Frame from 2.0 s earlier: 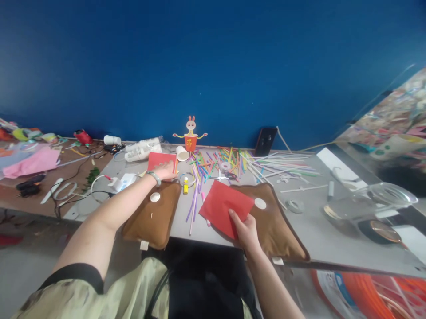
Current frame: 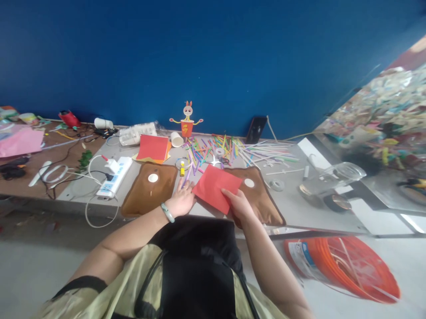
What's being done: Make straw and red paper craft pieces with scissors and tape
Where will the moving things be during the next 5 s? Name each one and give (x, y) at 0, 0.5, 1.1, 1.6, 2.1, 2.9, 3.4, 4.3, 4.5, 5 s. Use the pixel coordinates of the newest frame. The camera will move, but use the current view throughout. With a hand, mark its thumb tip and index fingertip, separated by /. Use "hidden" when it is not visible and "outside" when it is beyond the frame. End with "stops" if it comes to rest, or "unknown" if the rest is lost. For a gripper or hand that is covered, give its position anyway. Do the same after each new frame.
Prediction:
red paper sheet: (216, 188) (203, 199) (204, 195) (209, 201) stops
white paper cup: (176, 139) (176, 139) (176, 139) (176, 139) (177, 141) (203, 186) stops
left hand: (196, 198)/(198, 189) (196, 209)/(200, 197) (201, 210)/(202, 195) (208, 212)/(209, 196) (213, 222)/(207, 196) (202, 224)/(200, 203) (199, 229)/(197, 208) (198, 226)/(198, 208) (198, 222)/(197, 207) (207, 191)/(205, 183)
right hand: (222, 188)/(220, 186) (208, 199)/(209, 184) (214, 199)/(213, 194) (189, 150)/(188, 148) (183, 135)/(182, 135) (211, 180)/(207, 181) (208, 178)/(205, 178) stops

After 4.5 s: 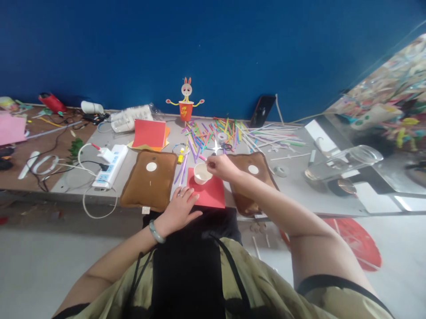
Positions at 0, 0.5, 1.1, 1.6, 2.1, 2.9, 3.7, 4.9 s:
white pen with pink tip: hidden hidden hidden hidden hidden (219, 146) (236, 140) (215, 165)
left hand: (201, 210)/(199, 195) (209, 180)/(207, 171) (207, 181)/(204, 182) (208, 181)/(203, 184) (201, 180)/(202, 183) stops
right hand: (210, 166)/(207, 169) (208, 166)/(207, 168) (214, 160)/(213, 159) (208, 148)/(207, 148) (210, 161)/(212, 161) (218, 149)/(220, 156) (234, 134)/(230, 143) (221, 166)/(218, 164)

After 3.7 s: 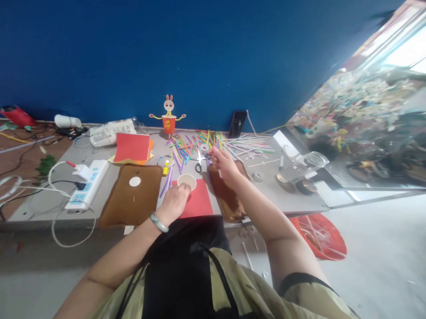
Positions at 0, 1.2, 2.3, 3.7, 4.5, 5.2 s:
white pen with pink tip: (212, 154) (200, 179) (196, 257) (194, 166) (171, 109) (173, 131)
right hand: (213, 146)/(211, 154) (204, 176)/(201, 175) (200, 226)/(189, 215) (190, 168)/(183, 158) (167, 120)/(166, 106) (172, 138)/(168, 131)

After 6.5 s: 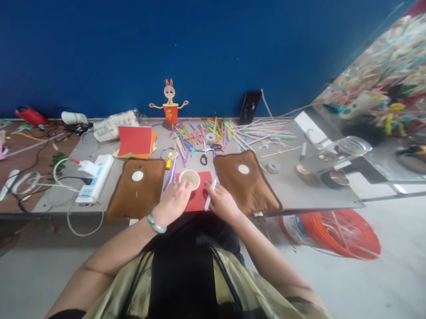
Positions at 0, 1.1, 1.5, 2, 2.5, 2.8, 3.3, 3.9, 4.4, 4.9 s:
white pen with pink tip: (210, 194) (211, 195) (212, 194) (216, 184) (216, 185) (217, 187) (208, 166) (178, 110) (175, 102) (184, 106)
left hand: (188, 189)/(189, 192) (187, 181)/(188, 184) stops
right hand: (207, 196)/(203, 189) (208, 195)/(201, 186) (209, 195)/(202, 186) (217, 189)/(206, 183) (218, 188)/(208, 183) (218, 190)/(209, 185) (211, 166)/(200, 159) (179, 117)/(172, 110) (169, 103)/(167, 100) (181, 103)/(180, 106)

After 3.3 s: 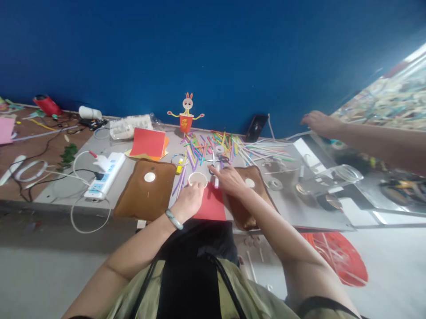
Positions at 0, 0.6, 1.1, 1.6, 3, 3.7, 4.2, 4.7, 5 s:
white pen with pink tip: (217, 175) (196, 120) (192, 113) (202, 118) (207, 169) stops
short white marker: (302, 172) (302, 172) (302, 172) (302, 172) hidden hidden (237, 141) (215, 159) (220, 143)
right hand: (220, 176)/(210, 168) (195, 127)/(190, 119) (187, 113)/(185, 110) (200, 115)/(198, 117) unknown

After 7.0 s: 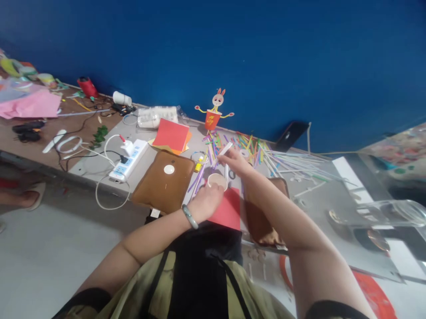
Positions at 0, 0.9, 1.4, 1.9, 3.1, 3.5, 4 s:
short white marker: (224, 151) (202, 168) (206, 166) (220, 167) (229, 203) (219, 215) (207, 205)
right hand: (216, 156)/(219, 157) (199, 175)/(204, 177) (203, 171)/(213, 173) (215, 171)/(226, 177) (225, 203)/(225, 203) (215, 212)/(212, 207) (204, 208)/(201, 204)

